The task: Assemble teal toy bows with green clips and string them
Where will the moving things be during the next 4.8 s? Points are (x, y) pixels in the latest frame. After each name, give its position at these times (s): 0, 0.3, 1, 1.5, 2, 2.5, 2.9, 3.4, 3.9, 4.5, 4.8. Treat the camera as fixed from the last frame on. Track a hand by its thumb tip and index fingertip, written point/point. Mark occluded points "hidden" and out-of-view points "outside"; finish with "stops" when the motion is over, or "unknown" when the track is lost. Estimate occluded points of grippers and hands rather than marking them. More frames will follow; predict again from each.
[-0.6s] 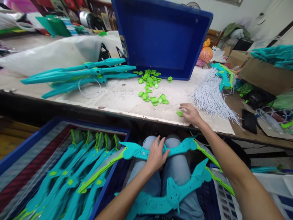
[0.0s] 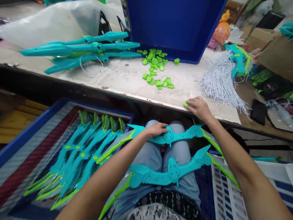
teal toy bow with green tips: (173, 173) (173, 173) (173, 173) (173, 173) (173, 173) (173, 173) (173, 173) (173, 173) (173, 173) (169, 171) (168, 162)
small green clip: (186, 105) (169, 137) (167, 136) (167, 133) hidden hidden hidden hidden hidden hidden hidden
small green clip: (171, 86) (171, 86) (171, 86) (170, 86) (181, 101) (170, 134) (167, 142) (167, 143) (167, 134) (166, 137) (166, 137)
small green clip: hidden hidden hidden hidden (168, 81) (168, 81) (168, 81) (168, 81) (168, 81) (177, 88) (182, 133)
left hand: (170, 131)/(171, 128) (171, 126)/(170, 130) (169, 133)/(169, 131) (168, 145)/(171, 133) (169, 140)/(167, 136) (170, 136)/(167, 136) (169, 137)/(169, 136) (170, 140)/(166, 136) (162, 142)/(171, 136) (162, 196)/(164, 167) (161, 172)/(164, 157)
right hand: (185, 107)/(183, 104) (170, 141)/(166, 137) (165, 138)/(165, 125) (171, 90)/(170, 88) (182, 98)/(179, 99) (171, 135)/(169, 129) (168, 144)/(165, 141) (166, 142)/(170, 133) (174, 90)/(170, 86) (173, 89)/(174, 85) (180, 135)/(180, 128)

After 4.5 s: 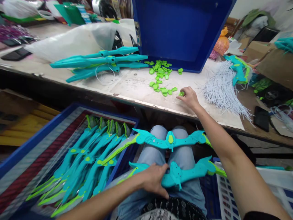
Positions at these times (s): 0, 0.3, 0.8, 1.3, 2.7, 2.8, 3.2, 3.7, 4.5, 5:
teal toy bow with green tips: (175, 175) (173, 166) (176, 164) (175, 162) (170, 169) (171, 169) (172, 169) (172, 169) (170, 168) (160, 167)
small green clip: (182, 94) (187, 137) (180, 168) (178, 172) hidden hidden hidden hidden hidden hidden
small green clip: (174, 89) (174, 89) (174, 89) (174, 89) (181, 97) (182, 103) (184, 104) (173, 171) (171, 170) (162, 168)
left hand: (168, 200)/(169, 171) (166, 176)/(169, 161) (180, 161)/(175, 162) (182, 169)/(174, 165) (169, 179)/(173, 159) (169, 173)/(171, 154) (173, 167)/(174, 162) (174, 164)/(172, 166) (174, 167)/(173, 164) (164, 161)/(162, 154)
right hand: (177, 95)/(179, 91) (185, 139)/(185, 132) (180, 174)/(177, 166) (177, 175)/(176, 168) (182, 95)/(179, 92) (184, 100)/(183, 99) (183, 105)/(184, 103) (173, 178)/(170, 171) (169, 174)/(170, 157) (222, 122)/(218, 121)

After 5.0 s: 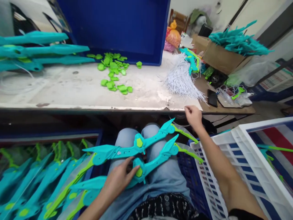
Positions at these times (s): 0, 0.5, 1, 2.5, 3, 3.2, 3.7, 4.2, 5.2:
teal toy bow with green tips: (139, 145) (134, 145) (129, 144) stops
small green clip: (139, 142) (133, 143) (129, 142) stops
white string: (188, 110) (192, 101) (196, 133) (163, 183) (152, 191) stops
white string: hidden hidden hidden hidden hidden (196, 90) (193, 120) (203, 128) (201, 130)
left hand: (138, 164)/(136, 158) (147, 155)/(145, 150) (157, 158)/(157, 153) unknown
right hand: (184, 109)/(182, 109) (188, 96)/(191, 97) (201, 150)/(201, 150) (198, 165)/(201, 153) (186, 84)/(184, 80) (185, 78)/(183, 77) (195, 114)/(196, 112) (202, 132)/(199, 130) (195, 137)/(193, 139)

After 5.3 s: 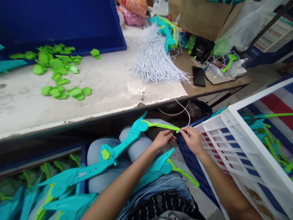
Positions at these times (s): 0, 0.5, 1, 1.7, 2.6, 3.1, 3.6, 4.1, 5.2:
teal toy bow with green tips: (107, 156) (107, 156) (115, 152) (130, 136) (125, 137) (100, 164) (64, 180) (22, 215) outside
small green clip: (106, 154) (106, 153) (113, 150) hidden hidden hidden hidden (12, 216) outside
white string: (189, 119) (178, 119) (119, 162) (114, 171) (98, 169) (84, 206) outside outside outside
left hand: (174, 134)/(176, 133) (166, 135)/(164, 139) unknown
right hand: (181, 130)/(179, 132) (177, 133)/(176, 125) (176, 132)/(180, 119) (103, 155)/(86, 153) (105, 151)/(94, 150) (58, 180)/(50, 175) outside outside outside

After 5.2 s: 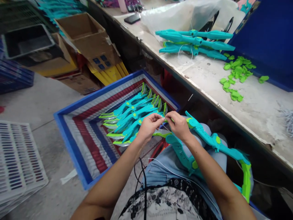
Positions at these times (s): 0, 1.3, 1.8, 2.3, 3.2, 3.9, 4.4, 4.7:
teal toy bow with green tips: (217, 142) (213, 148) stops
teal toy bow with green tips: (194, 165) (191, 165) (200, 165) (199, 166) (198, 165) (198, 165) (196, 168) (195, 168)
small green clip: (218, 140) (214, 147) stops
white string: (183, 177) (182, 182) (177, 193) (174, 188) (174, 187) (173, 186) stops
left hand: (167, 119)/(164, 120) (160, 155)/(159, 162) (143, 146)/(145, 142) (147, 138)/(149, 137) (147, 139)/(149, 138) (147, 139)/(150, 139) (146, 139)/(148, 131) (146, 140)/(149, 129)
right hand: (167, 117)/(164, 121) (155, 130)/(152, 129) (160, 138)/(155, 131) (159, 144)/(156, 134) (159, 144)/(156, 134) (159, 144)/(155, 134) (159, 144)/(153, 136) (157, 143)/(152, 134)

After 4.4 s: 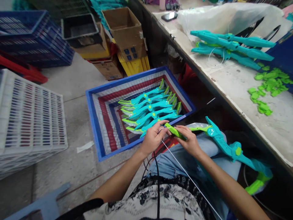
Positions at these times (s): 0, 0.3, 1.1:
white string: (190, 178) (189, 178) (183, 180)
left hand: (169, 128)/(170, 122) (169, 129)/(171, 120) (166, 130)/(169, 131)
right hand: (175, 137)/(172, 129) (175, 135)/(172, 126) (176, 125)/(174, 128)

